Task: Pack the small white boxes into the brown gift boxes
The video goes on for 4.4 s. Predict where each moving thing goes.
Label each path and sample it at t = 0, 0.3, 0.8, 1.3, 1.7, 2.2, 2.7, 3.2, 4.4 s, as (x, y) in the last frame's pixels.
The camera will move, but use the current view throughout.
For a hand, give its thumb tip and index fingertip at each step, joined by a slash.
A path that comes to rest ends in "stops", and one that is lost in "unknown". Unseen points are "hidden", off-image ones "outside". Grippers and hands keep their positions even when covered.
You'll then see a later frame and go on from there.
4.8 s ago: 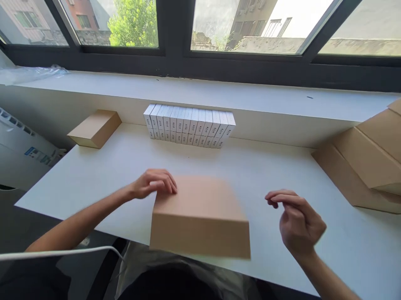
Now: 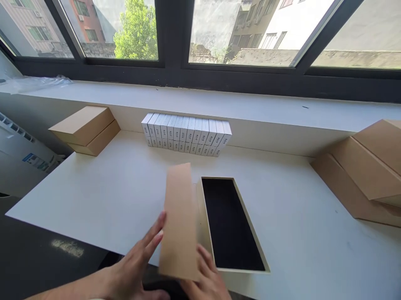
brown gift box: (216, 223) (217, 224) (195, 220) (196, 227) (191, 226) (190, 223) (193, 223) (193, 223) (192, 217)
small white box: (226, 133) (226, 133) (227, 134) (252, 137) (202, 246) (202, 254) (202, 251) stops
small white box: (217, 151) (217, 151) (217, 151) (217, 151) (217, 151) (217, 151) (217, 151) (227, 149) (167, 246)
left hand: (163, 290)/(159, 233) (159, 196)/(159, 177) (174, 157)/(173, 153) (176, 161)/(176, 161) (173, 161)/(171, 160) (172, 160)/(171, 159) (173, 159)/(173, 159) (174, 159)/(174, 159) (172, 157)/(170, 157)

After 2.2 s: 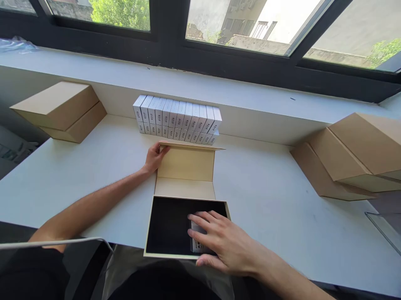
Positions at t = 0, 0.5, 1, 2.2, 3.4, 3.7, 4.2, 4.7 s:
small white box: (214, 137) (214, 137) (224, 136) (168, 230) (161, 229) stops
small white box: (217, 119) (217, 119) (217, 119) (217, 119) (230, 120) (235, 165) (198, 232) (188, 233)
right hand: (195, 264)/(187, 231) (227, 137)/(226, 131) (227, 138)/(228, 133) (176, 219)/(163, 212) (238, 120)/(239, 114) (246, 178)/(250, 158) (209, 261)/(195, 239) (181, 250)/(186, 242)

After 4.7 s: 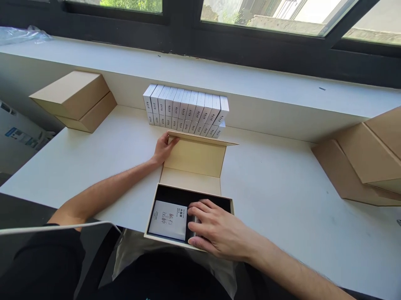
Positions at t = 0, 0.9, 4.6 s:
brown gift box: (191, 197) (193, 203) (61, 80)
small white box: (195, 227) (216, 234) hidden
left hand: (179, 138)/(176, 137) (181, 138)/(179, 138) (123, 133)/(117, 113)
right hand: (190, 243)/(194, 236) (230, 130)/(229, 124) (304, 210)/(295, 202)

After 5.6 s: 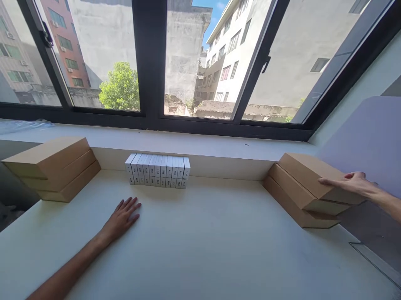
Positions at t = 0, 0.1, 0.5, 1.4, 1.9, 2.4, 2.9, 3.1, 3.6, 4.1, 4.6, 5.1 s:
brown gift box: (320, 178) (311, 172) (225, 213) (168, 250) (165, 248) (189, 254) (169, 252) (171, 250) (170, 245) (174, 241) (172, 241) (171, 245)
small white box: (187, 167) (187, 167) (187, 167) (187, 167) (187, 167) (187, 167) (187, 167) (187, 167) (193, 163) (189, 235) (155, 263) (148, 264)
left hand: (137, 216)/(140, 205) (136, 215)/(140, 205) (146, 229)/(147, 214) (130, 255)/(140, 241) (131, 240)/(136, 224) outside/(162, 278) (146, 211)/(147, 206) (152, 206)/(152, 202) (153, 207)/(153, 203) (148, 204)/(149, 198) (149, 202)/(149, 197) (149, 205)/(149, 199)
right hand: (322, 168)/(347, 177) (320, 163)/(345, 172) (249, 238)/(252, 214) (199, 240)/(205, 250) (198, 254)/(194, 252) outside (195, 191)/(188, 188) (194, 169)/(188, 165) (197, 165)/(200, 160) (196, 220)/(195, 217) (160, 242)/(157, 238) (181, 193)/(178, 199)

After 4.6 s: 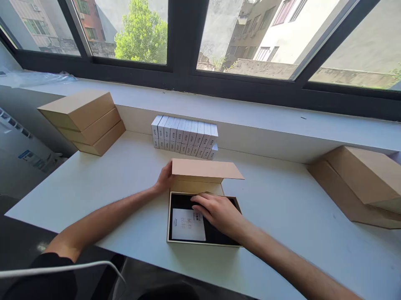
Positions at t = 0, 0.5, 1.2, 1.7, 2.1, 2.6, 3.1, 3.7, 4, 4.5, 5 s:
small white box: (213, 152) (213, 152) (222, 150) (203, 207) (180, 224) stops
small white box: (214, 136) (214, 136) (214, 136) (214, 136) (214, 136) (215, 136) (218, 135) (245, 213) (221, 229) (225, 220) (221, 219)
right hand: (193, 208)/(188, 204) (226, 167)/(218, 173) (226, 148)/(227, 147) (220, 205)/(212, 194) (191, 224)/(186, 203) (213, 131)/(215, 126) (218, 134)/(221, 129) (231, 196)/(231, 204) (203, 214)/(203, 213) (236, 236)/(216, 233) (233, 211)/(243, 223)

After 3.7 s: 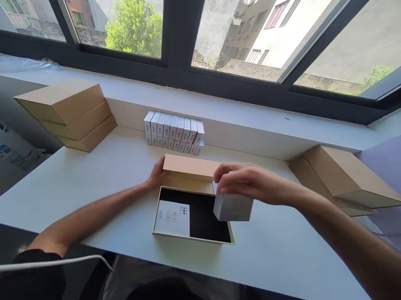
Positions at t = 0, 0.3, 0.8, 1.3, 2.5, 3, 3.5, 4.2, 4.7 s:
small white box: (233, 205) (210, 221) (214, 213) (210, 211) (212, 229) (212, 229) (212, 229) (212, 229) hidden
small white box: (199, 148) (199, 148) (199, 148) (199, 148) (199, 148) (203, 147) (251, 152) (207, 210) (207, 223)
left hand: (170, 166)/(171, 161) (171, 167)/(171, 162) (171, 167)/(170, 161) (170, 167)/(170, 161) (176, 173)/(172, 169) (174, 171)/(172, 168) stops
right hand: (220, 190)/(220, 197) (194, 208)/(194, 206) (224, 227)/(205, 225) (222, 204)/(230, 215) (207, 140)/(207, 139) (204, 146)/(206, 143) (262, 138)/(266, 140) (204, 220)/(195, 208) (205, 226)/(196, 213)

